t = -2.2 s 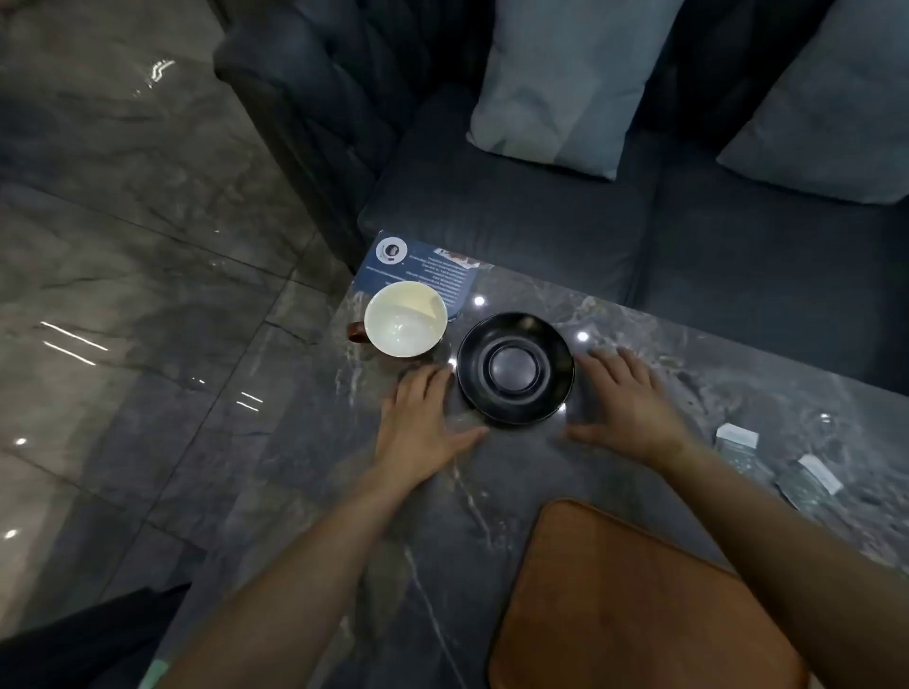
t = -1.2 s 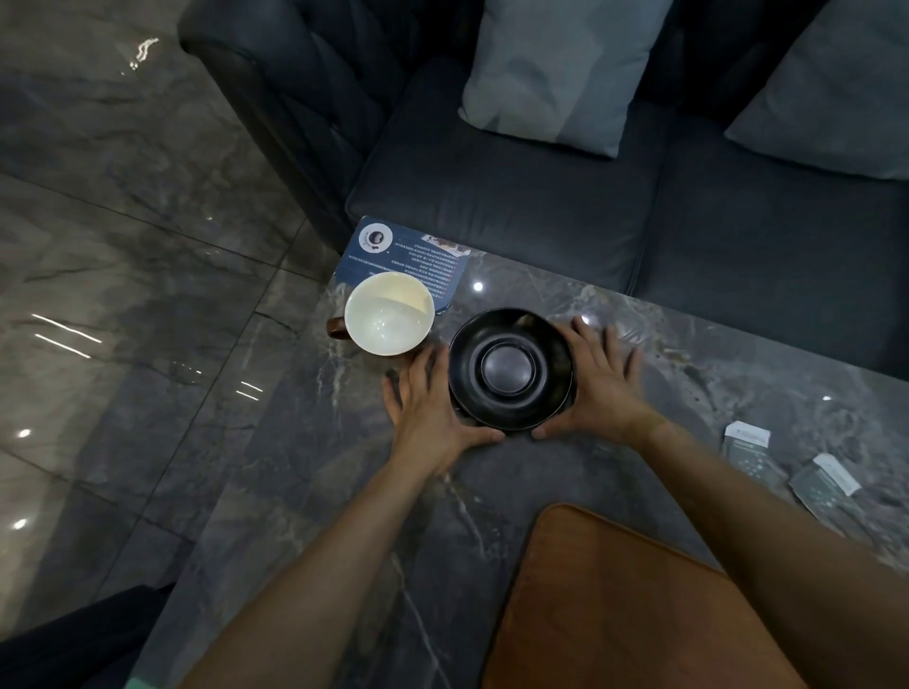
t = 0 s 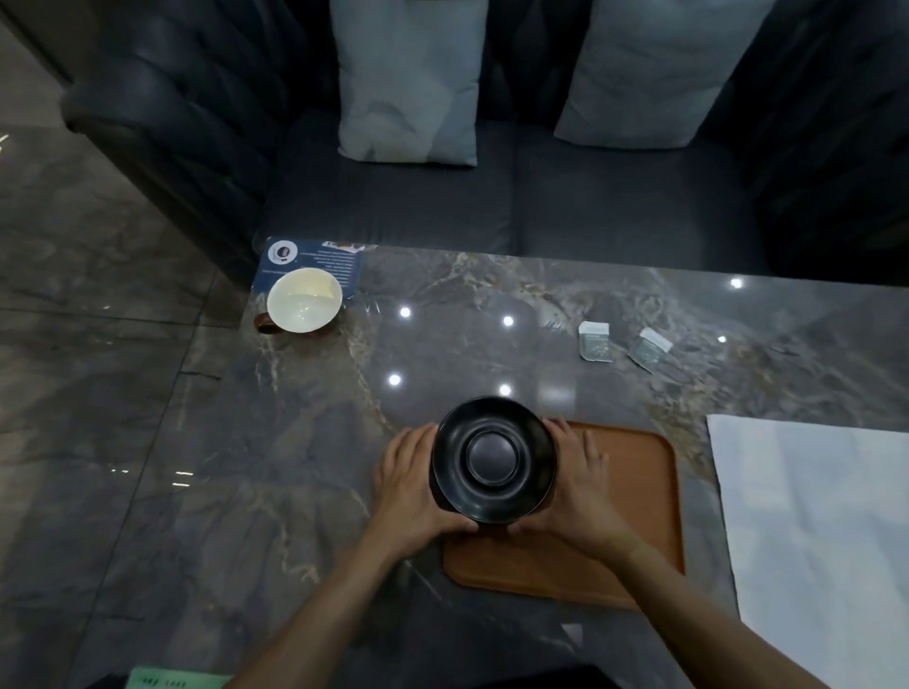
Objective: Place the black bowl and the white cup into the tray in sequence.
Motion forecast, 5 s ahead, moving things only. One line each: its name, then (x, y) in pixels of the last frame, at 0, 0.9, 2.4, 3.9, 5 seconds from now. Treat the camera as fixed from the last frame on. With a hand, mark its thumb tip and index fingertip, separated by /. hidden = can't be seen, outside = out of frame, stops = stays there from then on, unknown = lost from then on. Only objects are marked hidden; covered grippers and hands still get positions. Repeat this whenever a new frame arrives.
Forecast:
black shallow bowl: (491, 460) (509, 504) stops
white cup with brown handle: (304, 301) (304, 301) (304, 301) (305, 301) (310, 353)
left hand: (483, 524)/(439, 425) (490, 568)/(460, 457) (465, 581)/(427, 499) (262, 335)/(257, 315) (271, 375)/(264, 365)
right hand: (506, 529)/(546, 418) (511, 575)/(567, 474) (568, 568)/(569, 526) (328, 351)/(340, 282) (307, 403)/(330, 327)

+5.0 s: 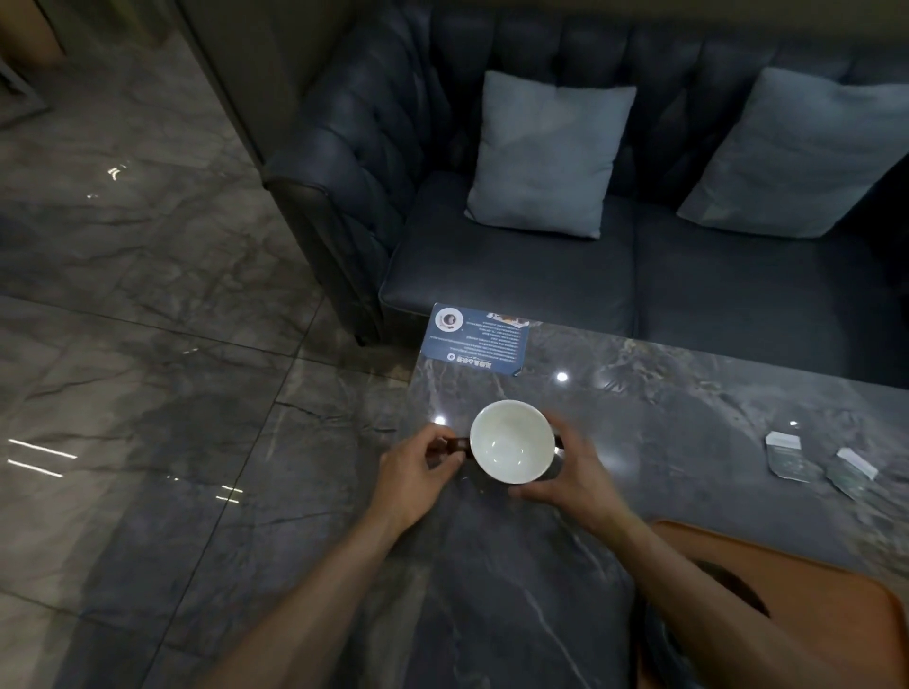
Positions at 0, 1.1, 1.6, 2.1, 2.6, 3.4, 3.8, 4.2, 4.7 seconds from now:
white cup with brown handle: (511, 442) outside outside (768, 671) (759, 662) (746, 654) (740, 650) stops
left hand: (462, 457)/(455, 444) (664, 663)/(652, 639) (678, 662)/(666, 639) (672, 638)/(664, 616) (674, 629)/(661, 608) (668, 634)/(667, 621) (669, 634)/(661, 615) (660, 682)/(633, 640) outside
right hand: (510, 497)/(531, 415) outside/(779, 638) outside/(789, 641) outside/(781, 632) outside/(783, 627) outside/(770, 616) outside/(767, 614) outside/(795, 655) outside

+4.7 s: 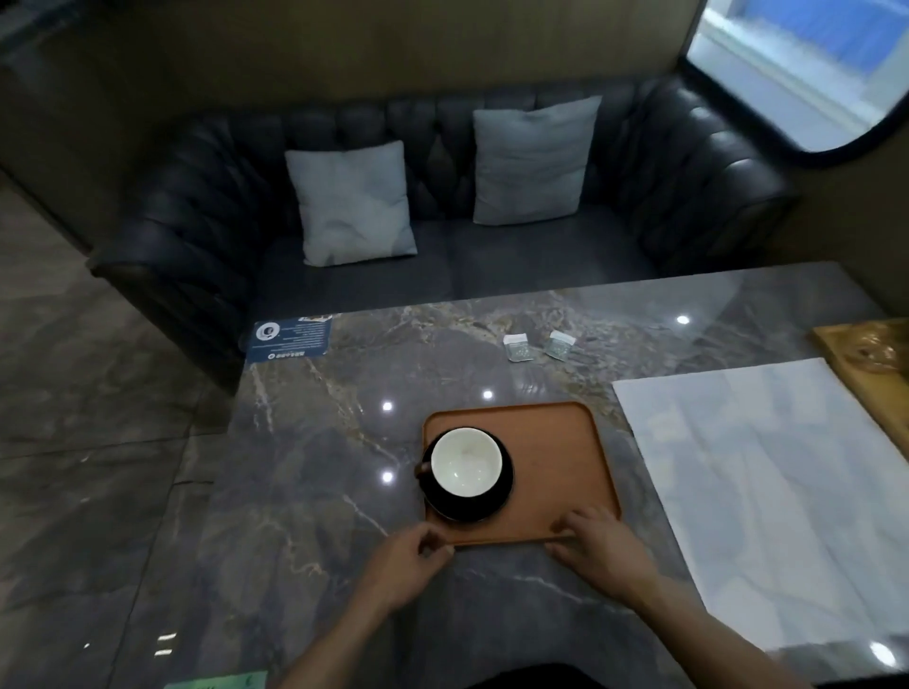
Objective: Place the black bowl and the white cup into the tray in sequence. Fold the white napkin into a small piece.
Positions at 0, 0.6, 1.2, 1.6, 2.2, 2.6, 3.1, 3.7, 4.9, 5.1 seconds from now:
white napkin: (778, 490) (778, 490) (778, 490) (778, 490) (778, 490) (778, 490) (764, 516) (773, 504) (743, 475) (738, 476)
left hand: (454, 550)/(450, 545) (578, 589)/(568, 560) (702, 609)/(674, 581) (752, 640)/(719, 606) (782, 687)/(744, 611) outside/(743, 633) outside/(765, 680) (779, 637)/(772, 638) (685, 430)/(680, 437) (674, 421)/(668, 429)
right hand: (549, 543)/(555, 525) (690, 627)/(690, 602) (821, 618)/(800, 589) outside/(888, 618) outside outside outside outside (884, 402)/(871, 403) (863, 395)/(850, 395)

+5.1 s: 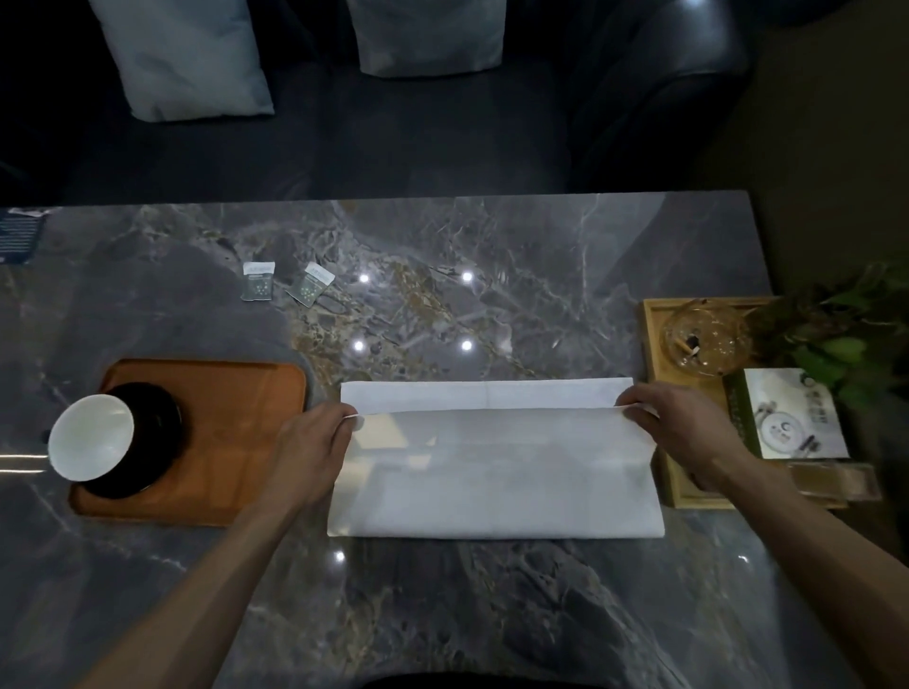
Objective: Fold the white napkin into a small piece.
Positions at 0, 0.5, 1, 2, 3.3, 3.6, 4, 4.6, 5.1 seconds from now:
left hand: (350, 420)/(356, 423) (357, 393)/(357, 400) (361, 415)/(346, 375) (338, 514)/(336, 515) (329, 522)/(329, 523) (330, 524)/(330, 525) (330, 524)/(326, 529) (495, 487)/(492, 449) (471, 493)/(467, 442)
right hand: (629, 410)/(616, 406) (614, 383)/(604, 380) (607, 405)/(616, 360) (655, 519)/(657, 528) (653, 540)/(655, 543) (652, 534)/(655, 536) (655, 530)/(658, 518) (506, 480)/(517, 437) (524, 483)/(534, 437)

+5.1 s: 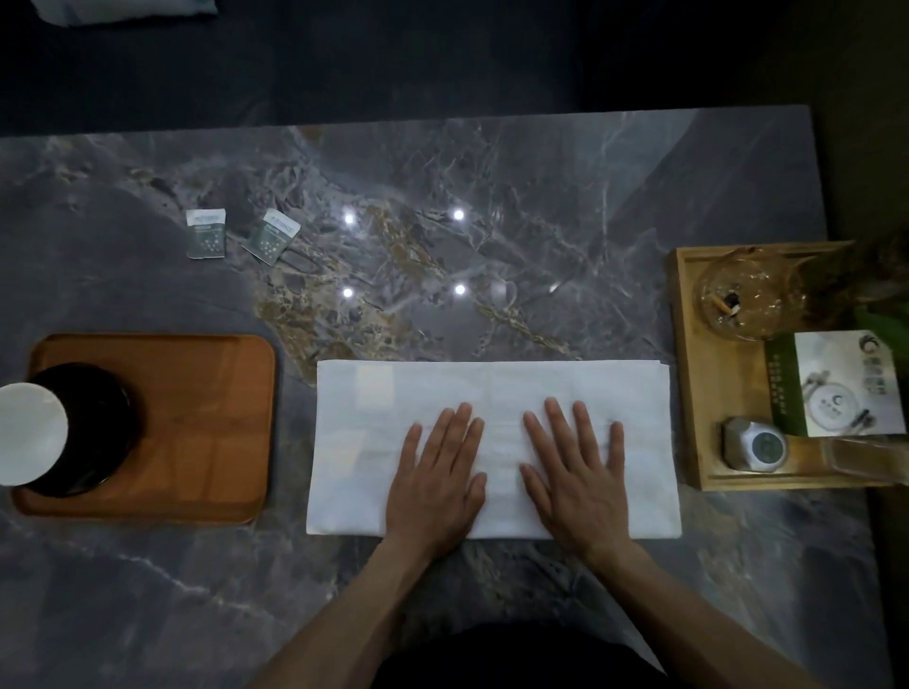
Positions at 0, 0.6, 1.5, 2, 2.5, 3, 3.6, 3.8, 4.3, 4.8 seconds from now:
white napkin: (494, 448) (494, 448) (494, 448) (494, 448) (495, 448) (492, 446) (427, 458) (435, 473) (516, 481) (552, 462)
left hand: (471, 475)/(466, 419) (396, 470)/(389, 414) (374, 409)/(362, 357) (352, 464)/(298, 423) (355, 466)/(328, 449) (345, 428)/(338, 432) (249, 434)/(252, 441) (272, 437)/(269, 446) (439, 443)/(433, 471) (556, 434)/(542, 452)
right hand: (532, 465)/(542, 413) (586, 457)/(591, 409) (584, 391)/(604, 341) (596, 523)/(616, 467) (597, 530)/(620, 474) (598, 532)/(622, 474) (542, 531)/(558, 470) (574, 531)/(596, 472) (608, 546)/(618, 489) (603, 552)/(614, 490)

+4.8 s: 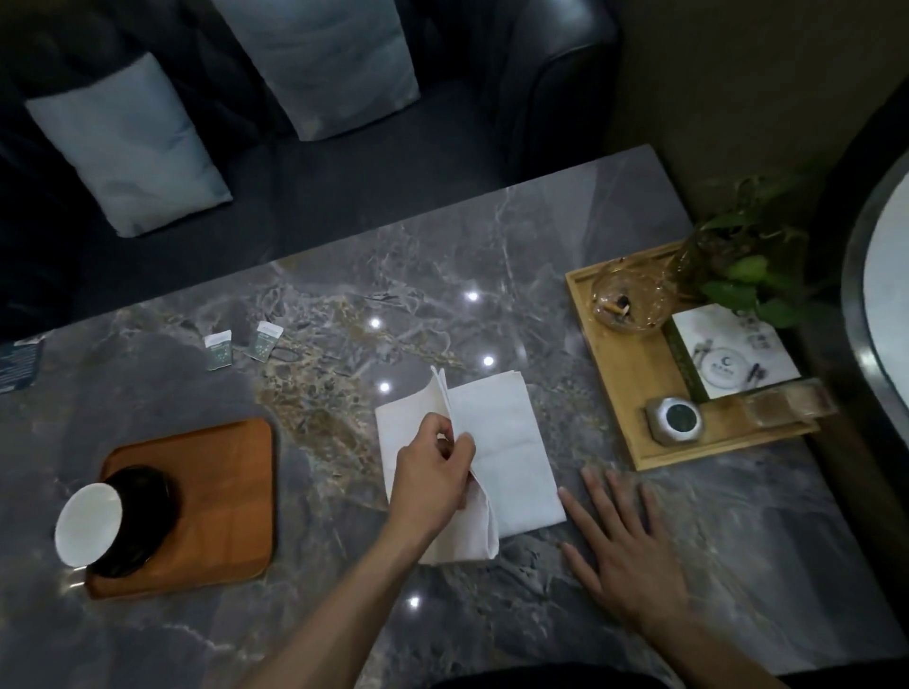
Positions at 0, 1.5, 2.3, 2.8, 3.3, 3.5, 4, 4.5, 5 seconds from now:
left hand: (467, 435)/(457, 451) (532, 419)/(523, 436) (464, 508)/(468, 490) (471, 490)/(456, 451) (442, 489)/(410, 448) (437, 489)/(404, 448) (458, 429)/(444, 388) (446, 430)/(426, 385) (422, 430)/(416, 390)
right hand: (571, 551)/(571, 491) (570, 547)/(570, 488) (574, 540)/(583, 483) (479, 498)/(477, 453) (485, 495)/(483, 450) (484, 496)/(482, 450) (467, 414)/(465, 376) (464, 415)/(463, 375) (473, 418)/(472, 372)

